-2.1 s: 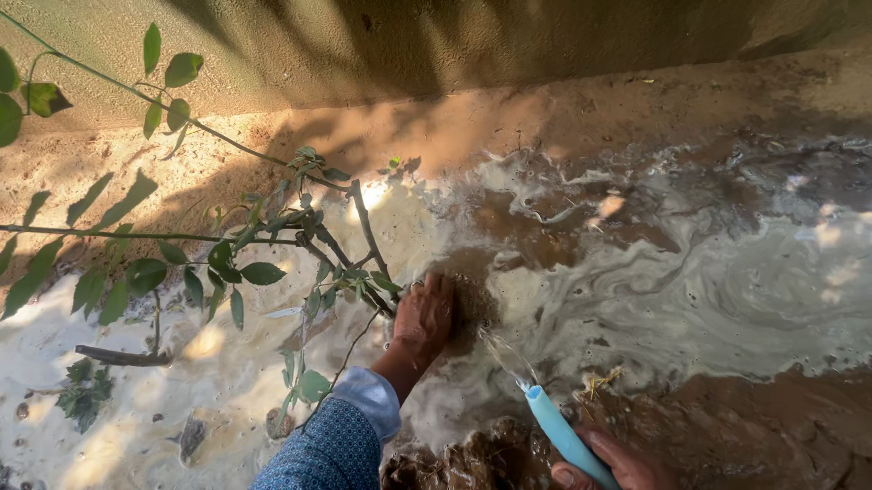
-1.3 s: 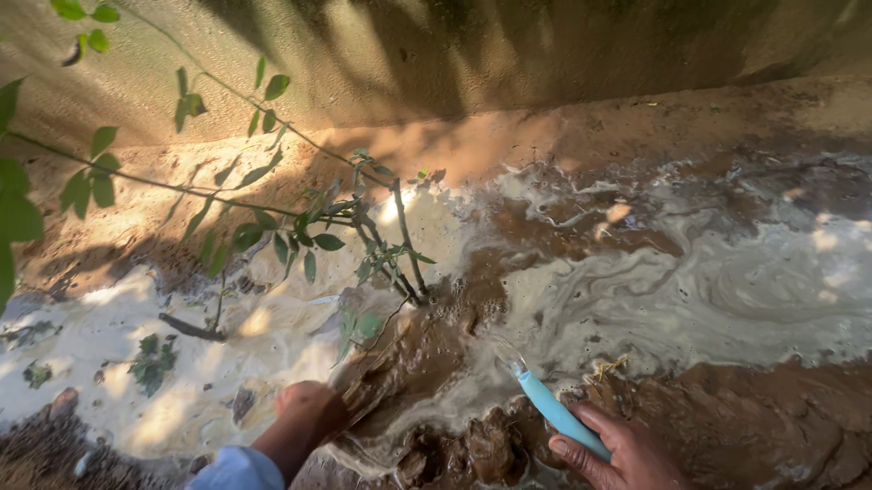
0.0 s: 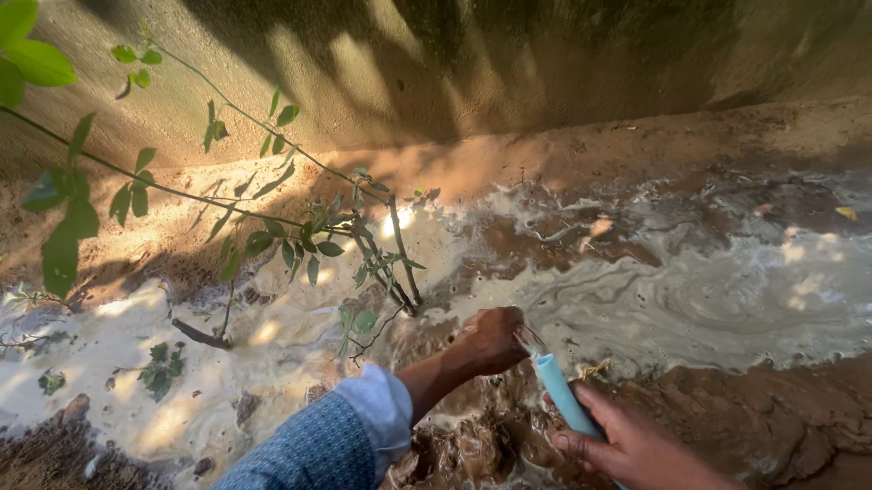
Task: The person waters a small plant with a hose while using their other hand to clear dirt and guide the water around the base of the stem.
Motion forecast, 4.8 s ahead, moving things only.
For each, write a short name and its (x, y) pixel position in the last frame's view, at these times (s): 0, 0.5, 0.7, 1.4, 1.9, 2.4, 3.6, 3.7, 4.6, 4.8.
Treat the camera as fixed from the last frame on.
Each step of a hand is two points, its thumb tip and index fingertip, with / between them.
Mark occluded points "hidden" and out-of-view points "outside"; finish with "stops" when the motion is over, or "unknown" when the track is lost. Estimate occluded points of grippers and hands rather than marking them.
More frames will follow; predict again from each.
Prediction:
light blue garden hose: (567, 400) (626, 442) (644, 438) (682, 395) (676, 409) (645, 412) (778, 451) (804, 449) (860, 446) (823, 422)
left hand: (523, 352)/(520, 338) (603, 299)/(600, 285) (610, 281)/(613, 279) (715, 294)/(697, 279) (717, 297)/(717, 287) (694, 272)/(713, 283) (717, 287)/(719, 285) (681, 296)/(681, 293) (685, 292)/(659, 295) (670, 289)/(653, 293)
right hand: (561, 436)/(563, 417) (606, 411)/(606, 392) (620, 378)/(606, 360) (781, 218)/(770, 254) (745, 236)/(726, 254) (743, 283)/(728, 262) (735, 328)/(687, 323) (748, 314)/(699, 329) (767, 317)/(733, 344) (738, 313)/(713, 342)

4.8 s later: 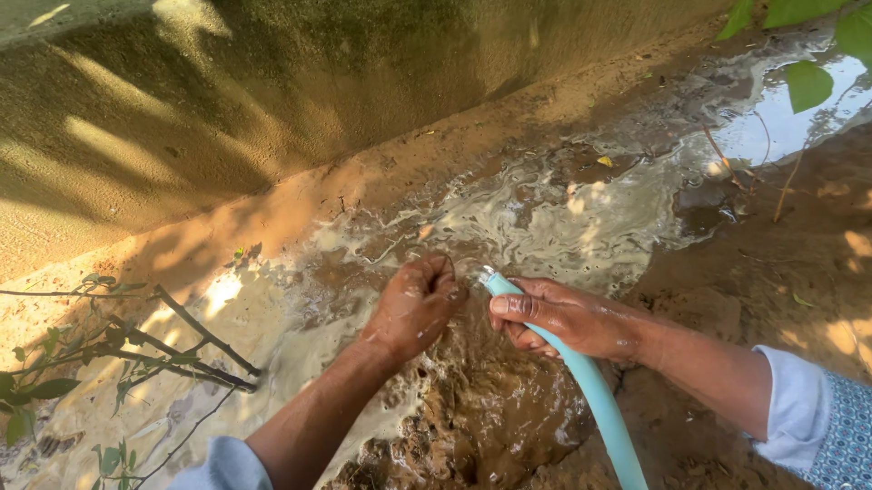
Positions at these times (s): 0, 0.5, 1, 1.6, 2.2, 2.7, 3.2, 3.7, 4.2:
light blue garden hose: (586, 373) (572, 362) (477, 304) (524, 331) (616, 429) (606, 407) (549, 405) (520, 393) (531, 412)
left hand: (462, 291)/(449, 300) (506, 294)/(482, 302) (525, 272)/(517, 276) (458, 255)/(464, 257) (500, 298)/(496, 290) (485, 258)/(472, 247) (478, 243)/(461, 228) (460, 264)/(456, 260) (500, 284)/(490, 267)
right hand: (500, 302)/(502, 329) (507, 307)/(497, 323) (472, 305)/(463, 329) (514, 327)/(506, 333) (515, 344)/(486, 327) (483, 284)/(492, 274) (470, 310)/(496, 284) (479, 260)/(460, 268) (484, 225)/(489, 227)

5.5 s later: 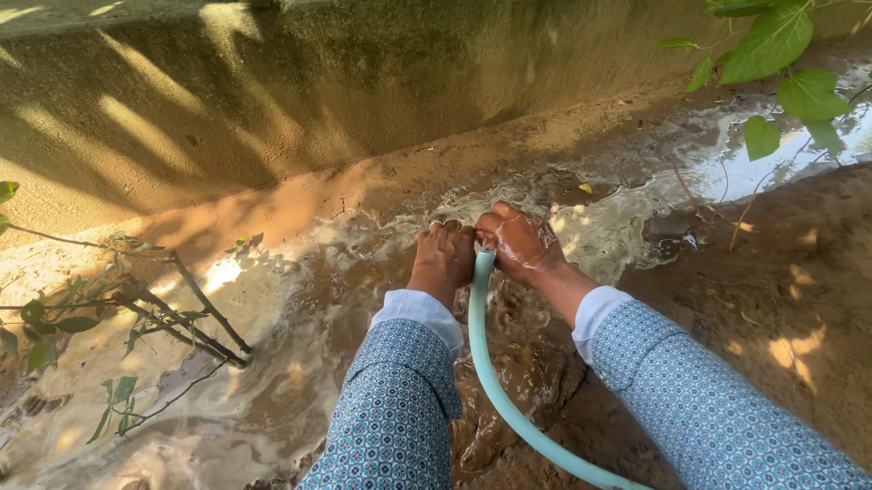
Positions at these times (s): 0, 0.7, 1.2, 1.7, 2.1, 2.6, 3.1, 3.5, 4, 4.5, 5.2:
light blue garden hose: (489, 378) (490, 381) (513, 377) (514, 253) (459, 220) (417, 196) (427, 210) (423, 249) (426, 244) (414, 271) (411, 257)
left hand: (469, 249)/(468, 235) (460, 315)/(475, 314) (488, 297)/(500, 293) (466, 211)/(481, 187) (387, 249)/(393, 238) (361, 266)/(356, 260) (318, 288)/(313, 284) (338, 297)/(331, 293) (333, 315)/(323, 311) (314, 328)/(303, 322) (295, 309)/(289, 311)
right hand: (481, 238)/(480, 229) (480, 306)/(483, 297) (506, 279)/(497, 275) (495, 212)/(476, 234) (480, 228)/(479, 235) (450, 214)/(451, 215) (455, 225)/(464, 219) (448, 263)/(457, 256) (450, 257)/(463, 255) (439, 283)/(460, 293) (434, 268)/(449, 272)

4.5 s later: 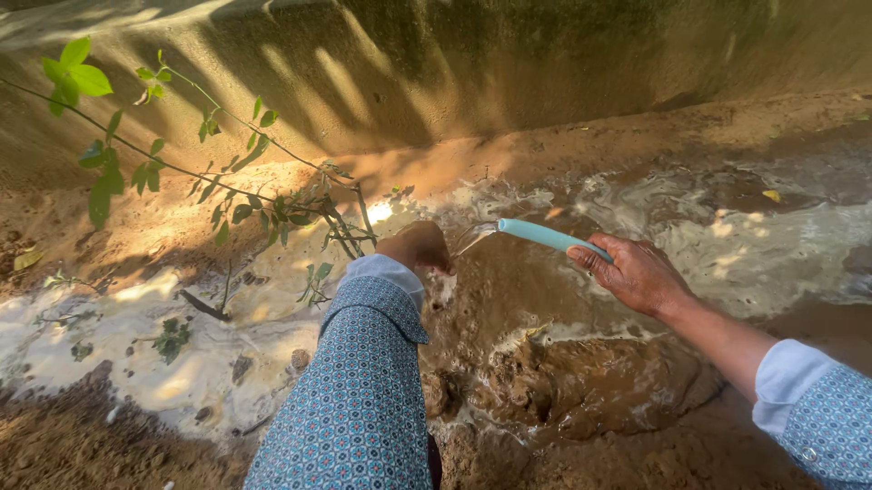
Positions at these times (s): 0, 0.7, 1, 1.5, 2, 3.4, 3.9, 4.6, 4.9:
light blue garden hose: (548, 237) (547, 223) (541, 231) (621, 319) (550, 263) (540, 245) (535, 268) (531, 264) (540, 259)
left hand: (442, 270)/(433, 263) (428, 250)/(423, 251) (427, 265)/(422, 273) (387, 334)/(392, 319) (416, 345)/(412, 328) (384, 333)/(384, 331) (402, 317)/(401, 312) (435, 319)/(430, 315) (406, 321)/(400, 311)
right hand: (572, 252)/(588, 269) (569, 237)/(581, 247) (563, 246)/(575, 256) (527, 262)/(543, 274) (574, 276)/(583, 267) (560, 260)/(586, 251) (559, 279)/(583, 265) stops

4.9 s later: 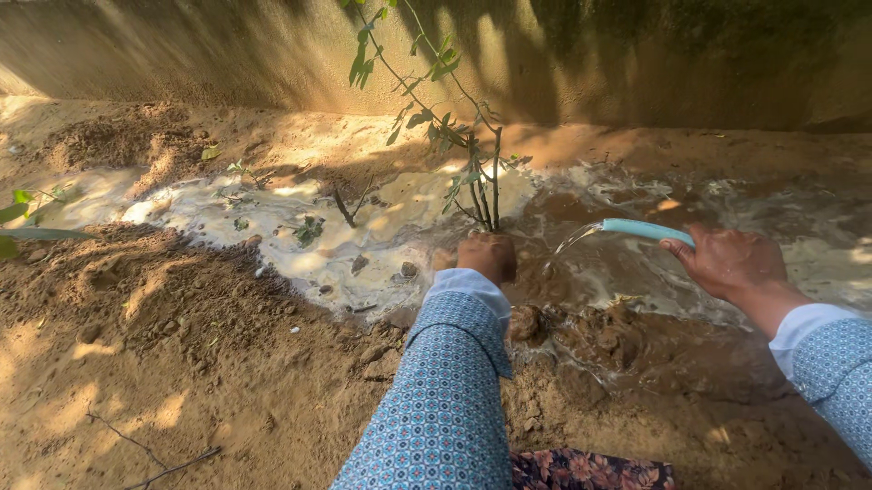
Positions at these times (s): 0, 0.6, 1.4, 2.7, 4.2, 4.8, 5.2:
light blue garden hose: (647, 230) (641, 235) (637, 232) (639, 231) (628, 245) stops
left hand: (504, 261)/(499, 253) (529, 273)/(527, 268) (530, 269)/(530, 261) (528, 270)/(536, 256) (539, 273)/(541, 261) stops
right hand: (667, 243)/(689, 240) (663, 250)/(685, 243) (659, 247)/(684, 246) (660, 246)/(686, 245) (648, 256)/(677, 259) stops

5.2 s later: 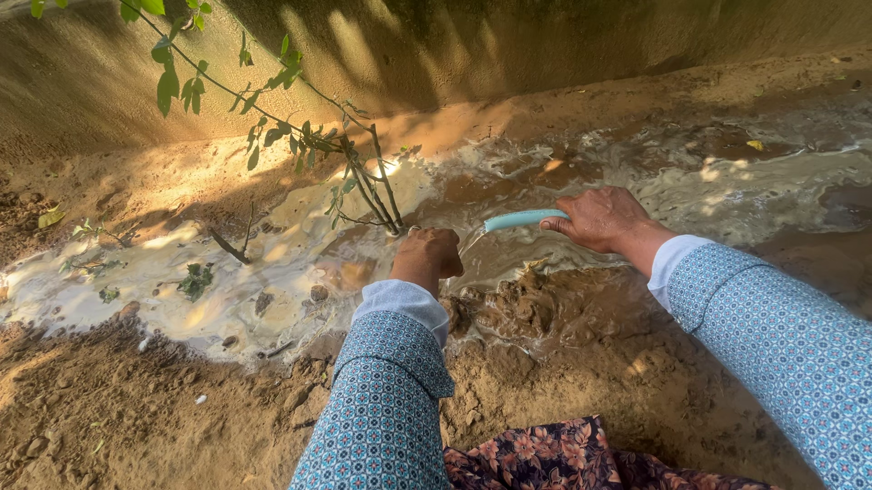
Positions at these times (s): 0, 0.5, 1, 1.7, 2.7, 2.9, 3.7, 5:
light blue garden hose: (525, 216) (524, 217) (525, 219) (525, 219) (525, 216) (526, 209) (544, 173) (555, 218)
left hand: (451, 269)/(451, 256) (455, 266)/(454, 253) (457, 266)/(456, 254) (455, 266)/(455, 255) (455, 267)/(452, 253) (453, 260)/(453, 240) (449, 241)/(453, 214) (486, 316)/(472, 299)
right hand: (544, 225)/(570, 222) (543, 225)/(570, 223) (543, 227)/(569, 223) (543, 227)/(570, 223) (544, 224)/(569, 218) (544, 219)/(569, 213) (563, 183)/(581, 187) (561, 223)/(571, 234)

